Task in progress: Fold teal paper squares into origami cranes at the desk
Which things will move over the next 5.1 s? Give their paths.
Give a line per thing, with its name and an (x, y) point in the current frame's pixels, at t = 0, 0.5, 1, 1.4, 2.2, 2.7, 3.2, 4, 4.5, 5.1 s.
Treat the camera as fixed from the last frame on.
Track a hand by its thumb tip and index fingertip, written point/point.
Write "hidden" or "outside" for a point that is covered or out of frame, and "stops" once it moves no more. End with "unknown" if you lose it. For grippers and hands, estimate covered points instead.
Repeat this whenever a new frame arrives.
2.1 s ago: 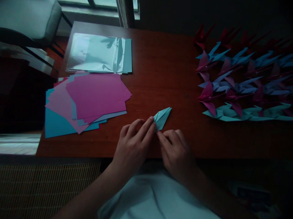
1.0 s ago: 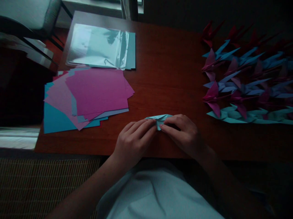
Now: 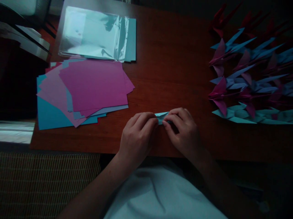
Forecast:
teal folded origami paper: (161, 117) (161, 117) (161, 117) (161, 116) (161, 118) (163, 118) (157, 121) (166, 130) (163, 124) (162, 120)
left hand: (157, 125)/(159, 124) (157, 124)/(159, 123) (158, 124)/(158, 124) (157, 124)/(158, 124) (157, 124)/(159, 122) (149, 128)/(158, 121) (141, 130)/(141, 112) (168, 136)/(169, 137) (167, 134)/(165, 140) (162, 132)/(167, 132)
right hand: (166, 121)/(164, 123) (165, 120)/(164, 123) (166, 121)/(164, 124) (166, 122)/(164, 124) (173, 123)/(164, 121) (170, 115)/(168, 113) (172, 123)/(172, 126) (173, 131)/(170, 130) (173, 129)/(171, 125) (172, 132)/(166, 130)

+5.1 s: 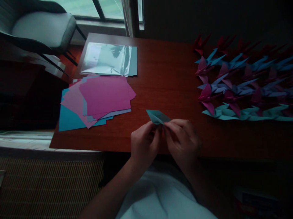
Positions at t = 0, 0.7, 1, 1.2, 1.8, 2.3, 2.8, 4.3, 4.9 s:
teal folded origami paper: (158, 119) (157, 121) (159, 122) (157, 122) (162, 122) (173, 122) (168, 121) (164, 128) (166, 131)
left hand: (160, 129)/(164, 129) (160, 133)/(164, 131) (158, 135)/(164, 133) (159, 135)/(164, 132) (163, 137)/(167, 134) (162, 134)/(163, 131) (165, 134)/(165, 132) (163, 131)/(160, 128) (168, 134)/(164, 139)
right hand: (168, 127)/(162, 125) (164, 129)/(162, 128) (164, 131)/(162, 128) (164, 132)/(162, 128) (168, 128)/(166, 128) (171, 129)/(170, 123) (166, 131)/(164, 127) (165, 133)/(164, 133) (166, 127)/(166, 128)

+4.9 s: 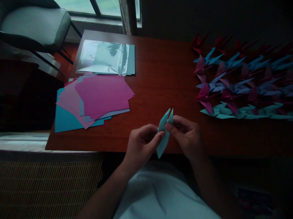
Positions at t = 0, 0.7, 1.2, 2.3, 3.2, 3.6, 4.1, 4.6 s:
teal folded origami paper: (165, 131) (165, 135) (168, 133) (157, 130) (165, 136) (169, 129) (165, 127) (164, 124)
left hand: (166, 134)/(162, 139) (167, 138)/(163, 143) (170, 139)/(166, 142) (161, 133)/(159, 131) (166, 149)/(168, 148) (171, 139)/(176, 148) (167, 136)/(170, 140) (162, 137)/(168, 139)
right hand: (165, 127)/(164, 128) (166, 120)/(167, 121) (171, 112)/(170, 118) (161, 118)/(157, 116) (168, 125)/(172, 123) (161, 136)/(147, 134) (186, 104)/(177, 104) (169, 121)/(170, 117)

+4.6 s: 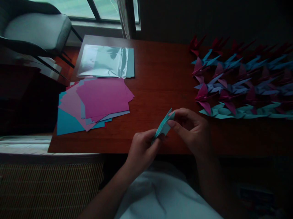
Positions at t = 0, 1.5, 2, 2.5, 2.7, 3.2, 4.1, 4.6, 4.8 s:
teal folded origami paper: (164, 125) (161, 124) (157, 123) (162, 123) stops
left hand: (162, 138)/(168, 140) (165, 131)/(171, 133) (155, 127)/(165, 128) (164, 129)/(171, 132) (165, 129)/(173, 133) (167, 132)/(172, 134) (162, 128)/(162, 132) stops
right hand: (168, 122)/(169, 118) (162, 131)/(157, 130) (164, 136)/(155, 130) (165, 127)/(163, 126) (163, 125)/(162, 129) (163, 125)/(162, 129) (162, 126)/(159, 127) (161, 127)/(160, 128) (162, 126)/(161, 129)

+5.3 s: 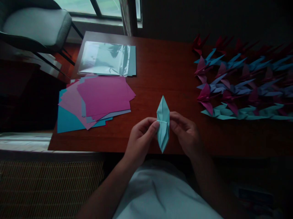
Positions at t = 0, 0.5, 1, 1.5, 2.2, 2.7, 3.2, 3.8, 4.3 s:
teal folded origami paper: (163, 123) (168, 127) (164, 125) (164, 128) (167, 133) (165, 138) (165, 137) (162, 140) (167, 138)
left hand: (162, 123)/(162, 128) (163, 134)/(169, 129) (168, 135)/(173, 138) (168, 133)/(175, 134) (170, 133)/(176, 140) (167, 130)/(173, 134) (165, 130)/(169, 138) (162, 128)/(166, 135) (168, 133)/(174, 131)
right hand: (170, 122)/(163, 122) (169, 125)/(166, 123) (165, 128)/(164, 127) (164, 129)/(159, 126) (164, 130)/(157, 127) (166, 134)/(155, 129) (164, 129)/(158, 126) (165, 135)/(155, 130) (175, 132)/(168, 124)

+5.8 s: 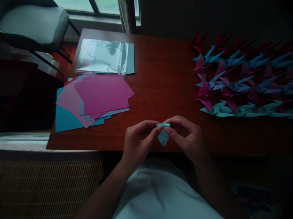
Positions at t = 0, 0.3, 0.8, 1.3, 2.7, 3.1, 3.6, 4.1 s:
left hand: (164, 127)/(163, 128) (163, 129)/(163, 128) (162, 128)/(161, 128) (163, 129)/(163, 129) (170, 136)/(165, 134) (170, 135)/(165, 134) (169, 135)/(165, 135) (169, 138)/(165, 135)

